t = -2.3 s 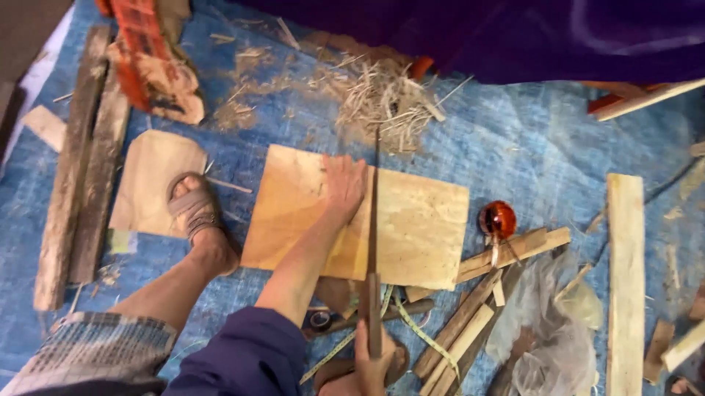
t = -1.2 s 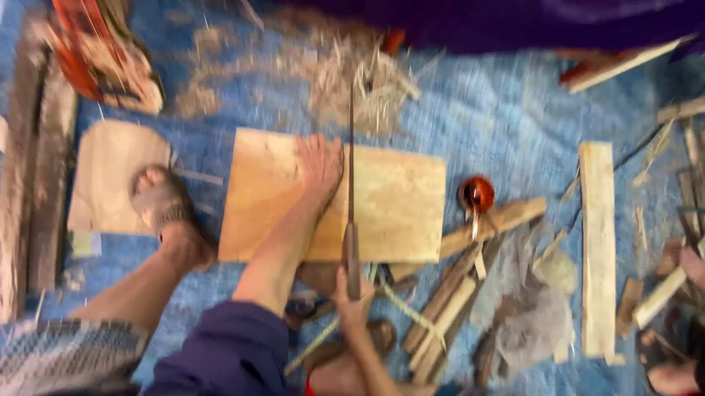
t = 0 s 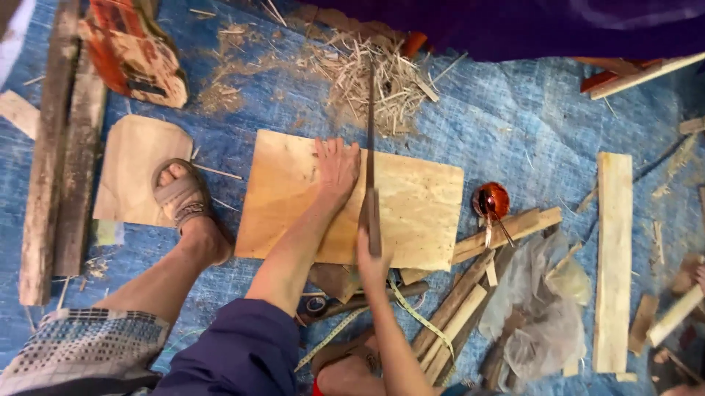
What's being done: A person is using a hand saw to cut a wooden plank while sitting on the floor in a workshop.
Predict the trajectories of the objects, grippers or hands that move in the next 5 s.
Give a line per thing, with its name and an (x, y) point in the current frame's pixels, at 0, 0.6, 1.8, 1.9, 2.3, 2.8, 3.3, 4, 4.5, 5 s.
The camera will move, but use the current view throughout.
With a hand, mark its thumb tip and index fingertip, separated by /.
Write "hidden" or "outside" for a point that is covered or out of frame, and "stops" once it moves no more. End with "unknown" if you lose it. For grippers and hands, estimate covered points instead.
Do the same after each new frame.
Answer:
hand saw with wooden handle: (370, 165) (374, 219) (371, 223) (373, 172) (368, 216) (375, 163) (371, 179) (365, 198) (370, 199) (375, 218)
wide rectangular light wooden board: (350, 204) (357, 198) (352, 205) (353, 201) (352, 200) (355, 198) (355, 200) (344, 187) (352, 187) (352, 187)
left hand: (353, 154)/(348, 152) (362, 218)/(355, 192) (353, 149)/(350, 146) (354, 149)/(350, 146) (353, 147)/(349, 143) (355, 146)/(347, 150) (352, 149)/(347, 152) (344, 137)/(341, 131) (281, 228)/(272, 228) (334, 269)/(319, 274)
right hand: (360, 244)/(365, 240) (366, 295)/(364, 305) (363, 291)/(365, 291) (360, 254)/(364, 255) (356, 292)/(353, 298) (372, 242)/(365, 247) (368, 259)/(365, 257) (356, 276)/(355, 281) (364, 270)/(358, 291) (364, 284)/(359, 301)

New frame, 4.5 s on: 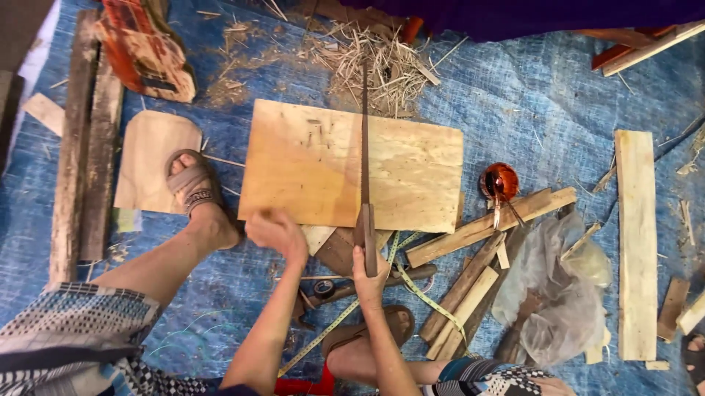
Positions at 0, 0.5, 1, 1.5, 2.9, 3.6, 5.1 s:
hand saw with wooden handle: (365, 176) (369, 193) (365, 199) (365, 208) (363, 163) (355, 185) (358, 145)
wide rectangular light wooden board: (352, 169) (352, 169) (352, 169) (352, 169) (339, 193) stops
brown wooden block with pale strip: (339, 246) (338, 254) (335, 257) (332, 271) (322, 262) stops
left hand: (281, 207)/(274, 208) (336, 252)/(323, 259) (343, 260)/(334, 265) (333, 272)/(324, 273) (357, 133)/(349, 138) (351, 122)/(342, 134) (348, 124)/(341, 131)
right hand: (360, 245)/(354, 265) (360, 258)/(356, 275) (358, 262)/(355, 279) (354, 276)/(351, 285) (353, 233)/(349, 250) (341, 252)/(344, 255) (349, 220)/(354, 216)

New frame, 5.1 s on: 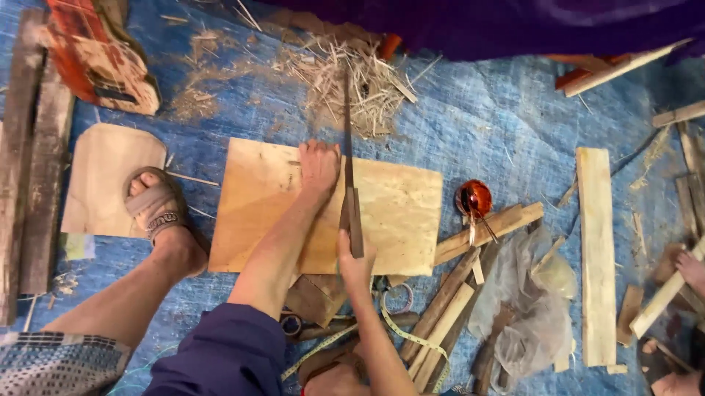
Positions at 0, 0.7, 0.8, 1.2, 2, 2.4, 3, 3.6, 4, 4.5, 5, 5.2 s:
hand saw with wooden handle: (349, 167) (346, 222) (353, 184) (370, 196) (377, 246) (385, 241) (390, 237) (373, 177) (344, 159) (341, 178) (349, 168) (349, 214)
wide rectangular light wooden board: (328, 212) (322, 215) (328, 211) (344, 203) (360, 227) (357, 206) (353, 214) (338, 187) (326, 193) (327, 201) (331, 202) (329, 207)
left hand: (337, 144)/(329, 151) (336, 145)/(327, 156) (339, 148)/(329, 158) (360, 141)/(354, 147) (346, 192)/(352, 193) (347, 172)/(348, 177) (348, 173)/(351, 172) (341, 134)/(343, 129) (325, 131)/(322, 135) (325, 140)/(322, 145) (337, 145)/(330, 151) (336, 144)/(328, 151)
right hand: (341, 244)/(345, 239) (341, 295)/(339, 301) (344, 267)/(341, 274) (349, 287)/(347, 293) (358, 357)/(357, 359) (360, 356)/(362, 357) (380, 348)/(377, 364) (362, 252)/(362, 269) (343, 224)/(343, 238) (340, 233)/(337, 234) (346, 244)/(342, 252) (343, 291)/(342, 300)

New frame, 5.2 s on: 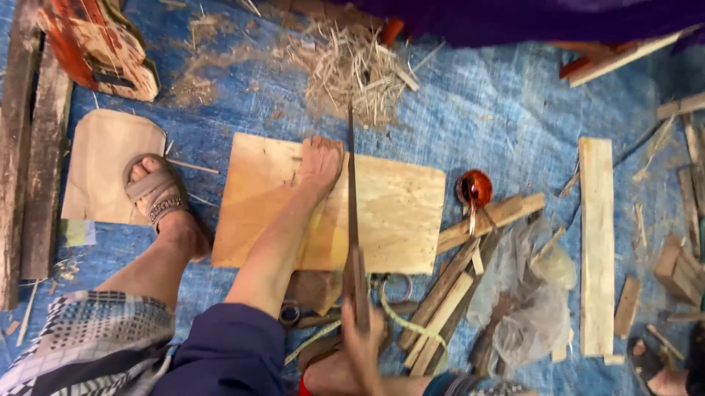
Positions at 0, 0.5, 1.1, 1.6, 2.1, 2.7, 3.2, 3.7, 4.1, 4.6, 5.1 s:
hand saw with wooden handle: (352, 220) (353, 252) (352, 169) (352, 180) (349, 233) (354, 188) (355, 173) (352, 193) (353, 186) (352, 222) (351, 230)
left hand: (339, 144)/(330, 150) (336, 150)/(331, 154) (340, 145)/(331, 152) (336, 155)/(332, 156) (337, 152)/(332, 155) (341, 155)/(335, 159) (339, 157)/(334, 158) (342, 153)/(334, 157) (339, 155)/(334, 157) (335, 144)/(329, 148) (333, 174)/(329, 147)
right hand: (346, 299)/(345, 307) (343, 329)/(343, 328) (342, 247)/(352, 243) (347, 259)/(346, 270) (345, 307)/(349, 317) (350, 269)/(350, 273) (348, 244)/(347, 250) (344, 265)/(339, 279) (343, 267)/(341, 277) (351, 302)/(350, 310) (337, 311)/(339, 315)

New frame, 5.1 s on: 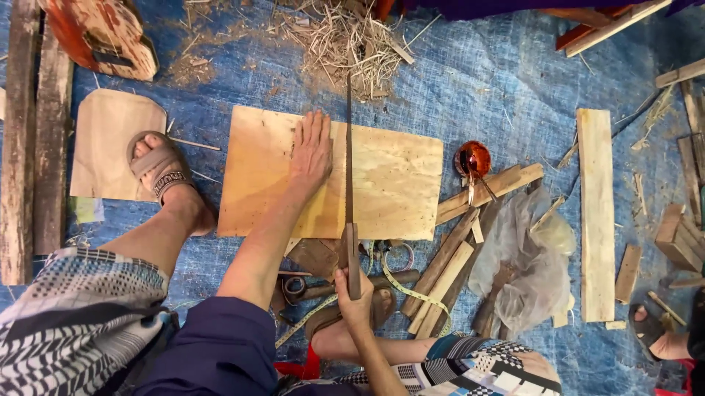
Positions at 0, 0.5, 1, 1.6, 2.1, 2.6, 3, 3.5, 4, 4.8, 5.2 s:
hand saw with wooden handle: (349, 195) (361, 186) (360, 186) (359, 184) (358, 185) (354, 190) (353, 186) (355, 187) (355, 167) (357, 176) (355, 165)
left hand: (330, 141)/(325, 114) (321, 159)/(319, 136) (321, 164)/(321, 142) (322, 163)/(322, 141) (322, 162)/(321, 141) (326, 157)/(328, 135) (339, 133)/(336, 109) (344, 114)/(334, 120) stops
right hand: (337, 273)/(339, 278) (356, 265)/(356, 270) (354, 266)/(355, 268) (346, 265)/(346, 267) (343, 266)/(343, 268) (340, 269)/(341, 268) (340, 269)/(347, 268) (350, 259)/(351, 264) (355, 240)/(351, 247) stops

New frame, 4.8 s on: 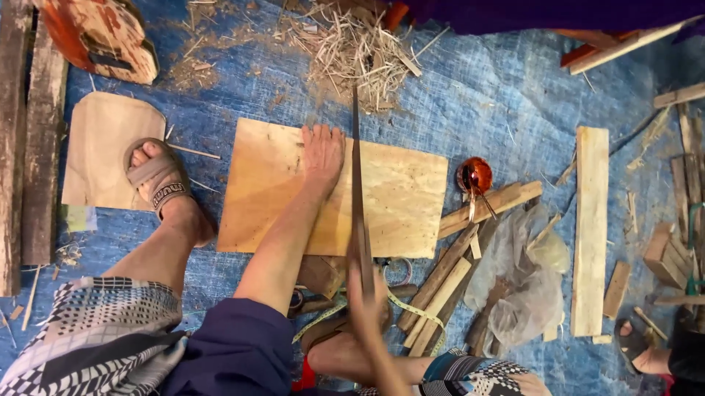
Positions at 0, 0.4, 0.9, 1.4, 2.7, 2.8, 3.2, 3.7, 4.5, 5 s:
hand saw with wooden handle: (357, 198) (356, 189) (355, 164) (352, 180) (352, 215) (355, 224) (356, 224) (353, 182) (352, 205) (349, 219)
right hand: (354, 270)/(349, 278) (352, 270)/(349, 276) (348, 241)/(347, 254) (346, 262)/(340, 269) (345, 288)/(343, 286) (348, 299)/(348, 301) (346, 297)/(345, 300) (347, 262)/(344, 275) (343, 281)/(341, 283) (337, 304)/(337, 306)

